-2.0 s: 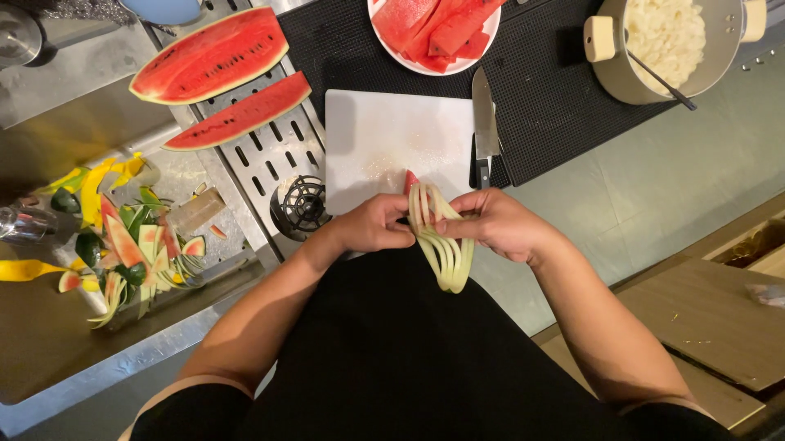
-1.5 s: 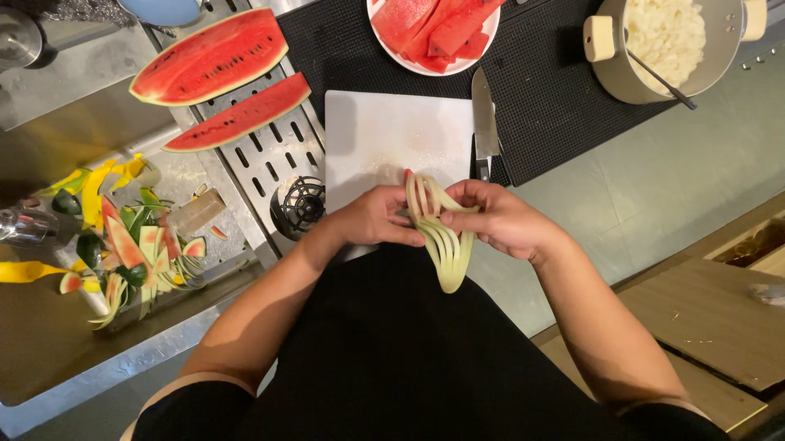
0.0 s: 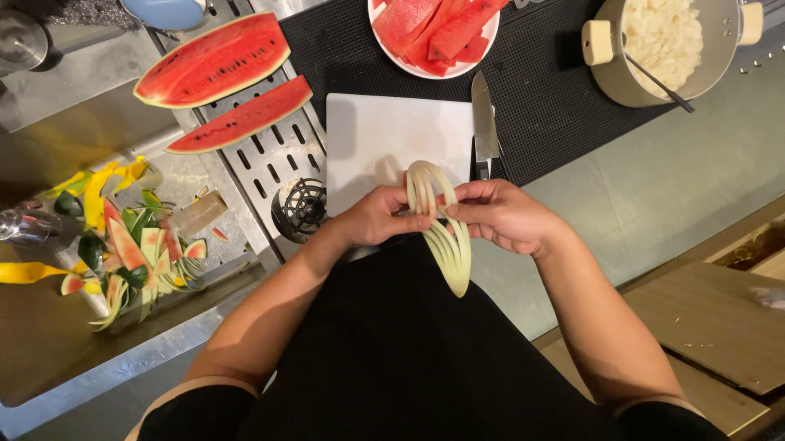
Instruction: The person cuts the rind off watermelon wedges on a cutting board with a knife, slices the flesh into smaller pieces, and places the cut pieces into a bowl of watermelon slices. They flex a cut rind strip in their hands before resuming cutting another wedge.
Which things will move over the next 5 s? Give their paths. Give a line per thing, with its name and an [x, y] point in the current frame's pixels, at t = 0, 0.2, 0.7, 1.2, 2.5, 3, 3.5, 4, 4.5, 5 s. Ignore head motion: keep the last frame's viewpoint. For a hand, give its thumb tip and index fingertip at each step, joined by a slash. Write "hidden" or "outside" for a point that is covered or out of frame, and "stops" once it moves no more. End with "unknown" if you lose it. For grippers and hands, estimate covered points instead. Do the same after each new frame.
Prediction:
carved watermelon rind strip: [439, 225] [440, 226] [439, 227] [441, 228] [439, 229] [433, 203] stops
left hand: [426, 223]/[442, 205] [427, 224]/[443, 205] [427, 227]/[437, 216] [428, 227]/[439, 217] [429, 225]/[440, 217] [423, 200]/[433, 192] [421, 204]/[431, 194] [412, 226]/[429, 204] [414, 234]/[425, 209] [423, 235]/[426, 207]
right hand: [452, 205]/[440, 204] [455, 206]/[442, 205] [451, 221]/[446, 220] [446, 218]/[447, 210] [449, 221]/[448, 214] [472, 206]/[454, 195] [420, 242]/[431, 199] [422, 228]/[431, 209] [423, 223]/[431, 208] [426, 221]/[431, 208]

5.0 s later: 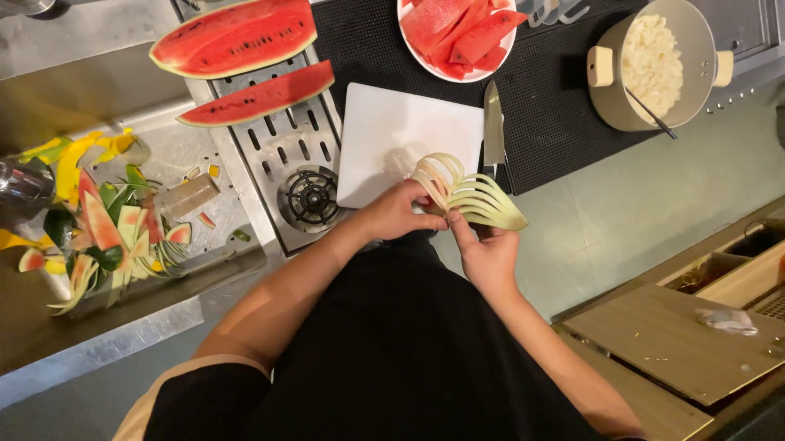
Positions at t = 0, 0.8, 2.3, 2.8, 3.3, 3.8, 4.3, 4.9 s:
carved watermelon rind strip: [462, 194] [468, 193] [454, 153] [464, 144] [454, 145] [392, 141] [399, 144] [403, 151]
black-handled kitchen knife: [493, 140] [493, 140] [493, 140] [491, 139] [472, 185] [463, 194] [435, 199] [430, 195]
small red watermelon tip: hidden hidden hidden hidden hidden [434, 162] [437, 159] [430, 145]
left hand: [443, 229]/[447, 202] [451, 225]/[456, 204] [423, 169]/[427, 150] [472, 177]/[437, 130] [441, 171]/[449, 138] [392, 160]/[384, 140] [406, 166]/[390, 154] [410, 167]/[395, 161]
right hand: [452, 214]/[457, 202] [465, 211]/[470, 195] [456, 209]/[462, 187] [477, 193]/[498, 174] [482, 220]/[497, 210] [473, 236]/[475, 224] [444, 229]/[449, 216] [440, 220]/[448, 211]

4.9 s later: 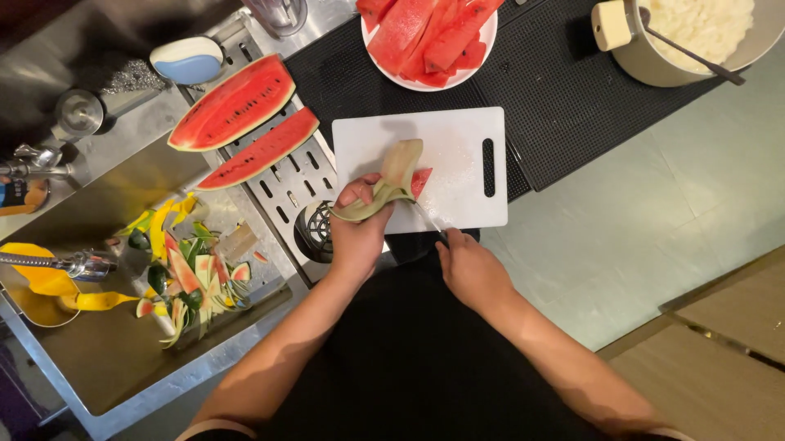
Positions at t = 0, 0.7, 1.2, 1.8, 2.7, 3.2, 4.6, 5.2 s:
carved watermelon rind strip: [385, 189] [235, 249] [192, 274] stops
black-handled kitchen knife: [429, 220] [409, 205] [437, 186] [434, 206] [451, 139] [448, 160] [453, 167] [477, 168]
thin watermelon wedge: [261, 152] [261, 152] [261, 152] [261, 152] [261, 152] [261, 152] [278, 171] [289, 178]
small red watermelon chunk: [417, 184] [417, 184] [417, 184] [409, 184] [389, 330] hidden hidden hidden
left hand: [391, 204]/[373, 203] [227, 277]/[213, 271] [202, 249]/[157, 249] [419, 205]/[402, 180] [289, 369]/[381, 282] outside/[352, 403] [228, 187]/[228, 184] [229, 182]/[242, 174]
right hand: [439, 246]/[450, 234] [434, 244]/[437, 234] [444, 229]/[453, 222] [457, 245]/[466, 233] [440, 190]/[448, 159] [410, 190]/[411, 174] [433, 203]/[442, 182] [471, 219]/[486, 192]

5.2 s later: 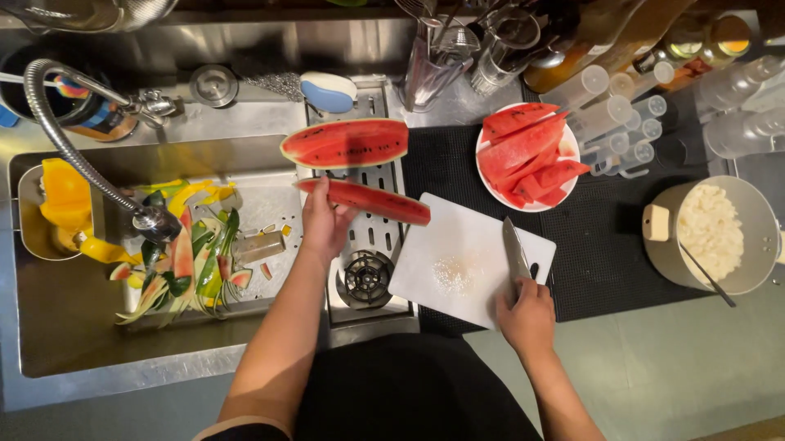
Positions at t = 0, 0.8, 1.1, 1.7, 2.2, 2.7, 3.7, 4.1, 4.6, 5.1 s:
black-handled kitchen knife: [518, 257] [531, 301] [540, 316] [471, 261] [439, 257] [431, 255] [421, 242] [438, 249] [524, 312] [571, 356]
thin watermelon wedge: [367, 200] [456, 244] [485, 235] [472, 238] [472, 239] [478, 243] [476, 238] [477, 248] [483, 257] [483, 257]
left hand: [320, 180]/[329, 178] [494, 252]/[476, 241] [477, 244]/[455, 211] [426, 255]/[425, 229] [415, 248]/[414, 238] [419, 253]/[422, 248] [402, 246]/[396, 241] [402, 253]/[402, 241] [398, 242]/[397, 232] [411, 248]/[415, 241]
right hand: [500, 297]/[520, 279] [527, 334]/[542, 332] [528, 350]/[543, 340] [470, 308]/[480, 302] [439, 302]/[446, 298] [429, 296]/[436, 299] [419, 279]/[433, 285] [440, 293]/[444, 271] [511, 341]/[495, 349] [559, 378]/[542, 386]

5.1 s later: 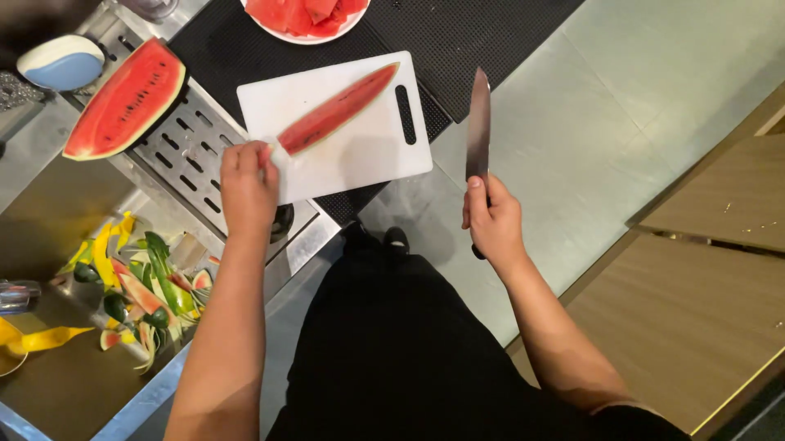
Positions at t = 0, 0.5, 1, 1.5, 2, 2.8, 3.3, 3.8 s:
black-handled kitchen knife: [478, 149] [279, 305] [76, 366] [23, 373] [27, 349] [442, 100] [350, 121] [337, 141]
thin watermelon wedge: [339, 109] [339, 109] [339, 109] [339, 109] [339, 109] [339, 109] [332, 92] [333, 94]
watermelon end piece with rind: [266, 153] [261, 249] [111, 328] [71, 345] [102, 364] hidden hidden hidden
left hand: [268, 157]/[265, 147] [255, 266]/[256, 251] [107, 354]/[105, 333] [64, 372]/[74, 354] [95, 370]/[105, 358] [272, 52]/[253, 50] [324, 161]/[299, 139] [326, 161]/[301, 144]
right hand: [473, 178]/[466, 196] [310, 329]/[294, 267] [124, 377]/[67, 336] [59, 383]/[41, 353] [73, 358]/[75, 294] [444, 121]/[453, 114] [384, 149]/[383, 130] [374, 170]/[374, 153]

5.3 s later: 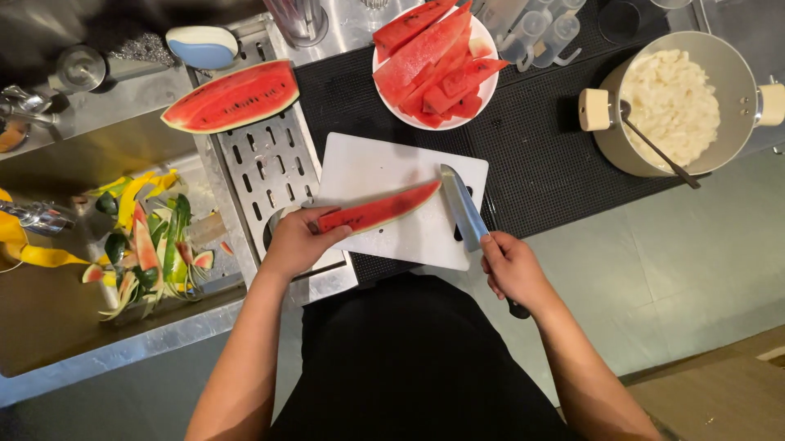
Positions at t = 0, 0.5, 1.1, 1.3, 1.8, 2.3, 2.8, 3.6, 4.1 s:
black-handled kitchen knife: [471, 223] [461, 211] [449, 223] [434, 205] [427, 221] [446, 214] [458, 234] [450, 233] [429, 227]
thin watermelon wedge: [379, 209] [375, 213] [374, 213] [376, 212] [378, 213] [414, 205] [428, 212] [431, 216] [425, 218]
left hand: [348, 233]/[336, 212] [345, 233]/[338, 214] [344, 233]/[335, 215] [345, 234]/[337, 217] [345, 235]/[337, 217] [378, 228]/[371, 206] [384, 236]/[382, 208] stops
right hand: [484, 238]/[480, 255] [471, 222]/[470, 241] [460, 232]/[461, 252] [446, 216]/[448, 237] [439, 223]/[444, 246] [458, 230]/[455, 242] [477, 266]/[470, 265] [468, 264]/[456, 277] [440, 259]/[430, 271]

